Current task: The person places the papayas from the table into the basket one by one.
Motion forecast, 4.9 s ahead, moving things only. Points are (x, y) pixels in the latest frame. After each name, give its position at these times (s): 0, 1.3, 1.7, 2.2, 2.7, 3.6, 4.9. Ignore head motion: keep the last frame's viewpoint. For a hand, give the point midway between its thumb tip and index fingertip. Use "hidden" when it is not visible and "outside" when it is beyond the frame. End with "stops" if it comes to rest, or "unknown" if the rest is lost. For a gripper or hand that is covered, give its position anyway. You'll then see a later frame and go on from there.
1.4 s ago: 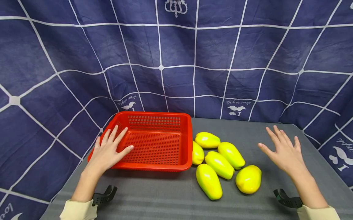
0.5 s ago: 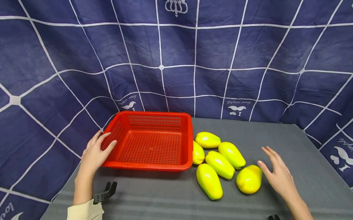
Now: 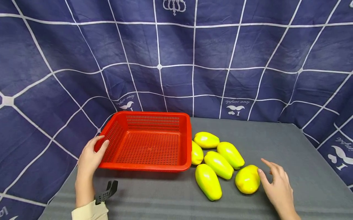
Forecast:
yellow papaya: (248, 179) (250, 180) (256, 179) (260, 169) (240, 153) (189, 129) (173, 151)
left hand: (100, 139) (95, 143) stops
right hand: (260, 166) (249, 173) (258, 174) (260, 164) (239, 150) (187, 125) (162, 152)

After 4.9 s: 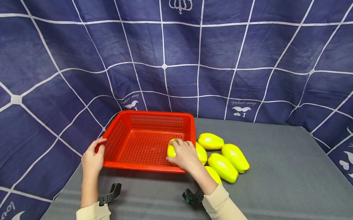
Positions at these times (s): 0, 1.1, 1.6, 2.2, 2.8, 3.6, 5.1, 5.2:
yellow-green papaya: (213, 180) (213, 180) (213, 180) (213, 180) (213, 180) (212, 184) (189, 158) (184, 154)
right hand: (165, 152) (167, 147) (177, 145) (204, 163) (211, 184) (210, 189) (189, 162) (184, 157)

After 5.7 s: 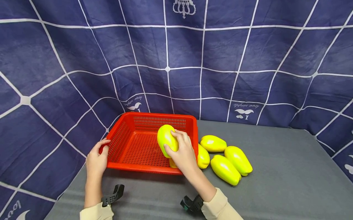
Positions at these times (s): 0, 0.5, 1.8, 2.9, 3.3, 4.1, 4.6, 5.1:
yellow-green papaya: (168, 141) (161, 148) (160, 156) stops
yellow-green papaya: (226, 170) (226, 170) (226, 170) (226, 170) (226, 170) (225, 170) (227, 174) (218, 166)
right hand: (165, 140) (155, 145) (157, 144) (230, 161) (230, 171) (226, 176) (229, 179) (220, 171)

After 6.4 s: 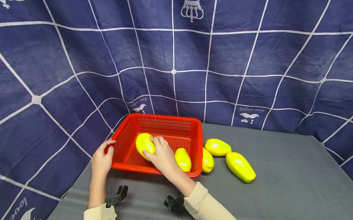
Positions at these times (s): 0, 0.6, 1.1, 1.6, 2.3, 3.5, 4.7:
yellow-green papaya: (146, 146) (145, 157) stops
right hand: (143, 146) (138, 155) (140, 156) (156, 153) (214, 164) (240, 167) (242, 168)

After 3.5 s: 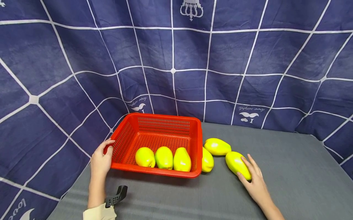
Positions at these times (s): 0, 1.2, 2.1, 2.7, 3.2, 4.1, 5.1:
yellow-green papaya: (239, 166) (241, 170) (195, 140) (154, 139) (136, 138) (126, 153) (127, 152)
right hand: (240, 166) (242, 168) (198, 142) (155, 140) (137, 137) (125, 153) (162, 130)

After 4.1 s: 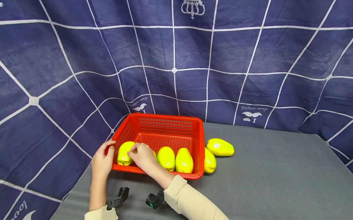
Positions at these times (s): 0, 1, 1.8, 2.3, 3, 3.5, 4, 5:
yellow papaya: (220, 147) (220, 147) (220, 147) (220, 147) (219, 148) (224, 139) (204, 120) (188, 129)
right hand: (126, 153) (163, 130) (220, 143) (219, 146) (218, 149) (225, 141) (206, 121) (187, 123)

